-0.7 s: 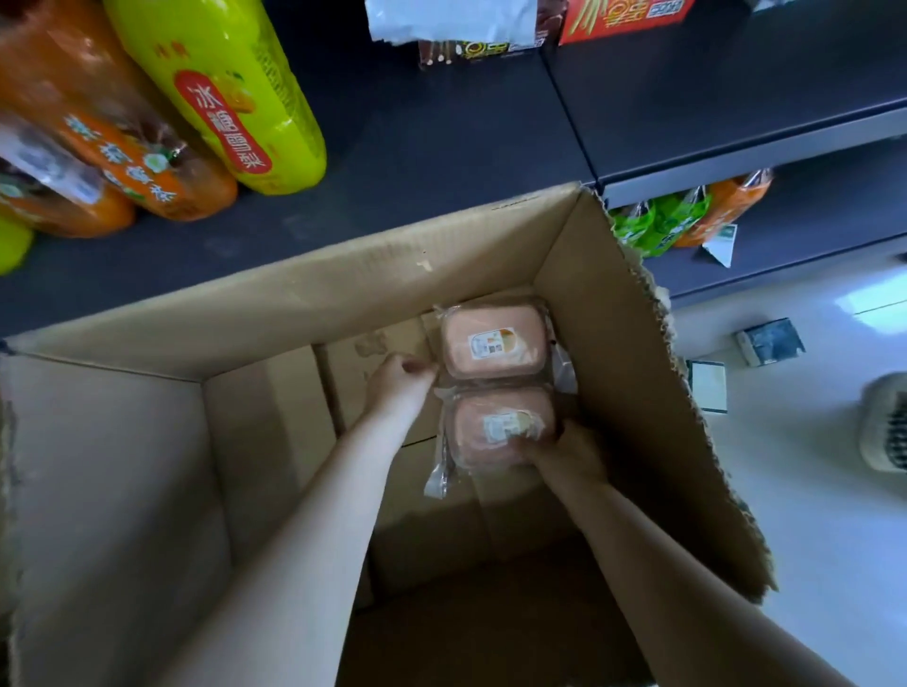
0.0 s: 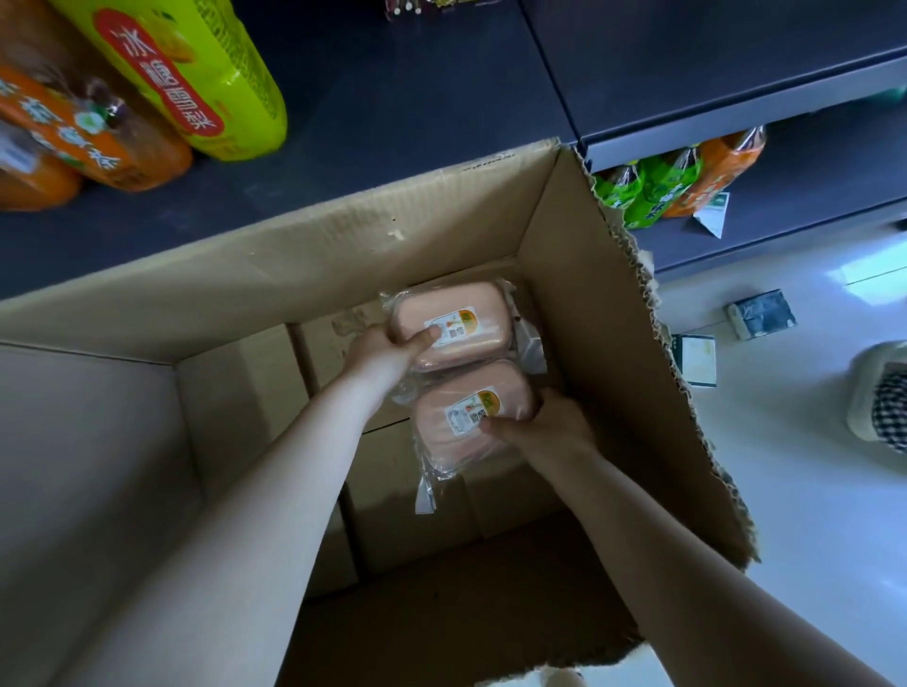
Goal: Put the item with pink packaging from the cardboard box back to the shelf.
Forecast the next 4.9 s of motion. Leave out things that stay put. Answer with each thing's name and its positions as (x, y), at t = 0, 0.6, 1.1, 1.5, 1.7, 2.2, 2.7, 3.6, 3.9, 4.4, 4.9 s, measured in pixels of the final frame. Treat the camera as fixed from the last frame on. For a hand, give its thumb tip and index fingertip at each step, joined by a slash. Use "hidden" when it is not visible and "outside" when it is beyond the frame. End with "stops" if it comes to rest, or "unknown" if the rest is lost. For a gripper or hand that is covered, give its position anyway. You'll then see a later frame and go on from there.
pink soap box in clear wrap: (452, 324) (228, 348) hidden hidden hidden hidden hidden hidden hidden hidden hidden
pink soap box in clear wrap: (473, 414) (527, 406) hidden hidden hidden hidden hidden hidden hidden hidden hidden
left hand: (436, 324)/(422, 337) (183, 370)/(204, 386) unknown
right hand: (477, 419)/(520, 406) (555, 399)/(621, 404) unknown

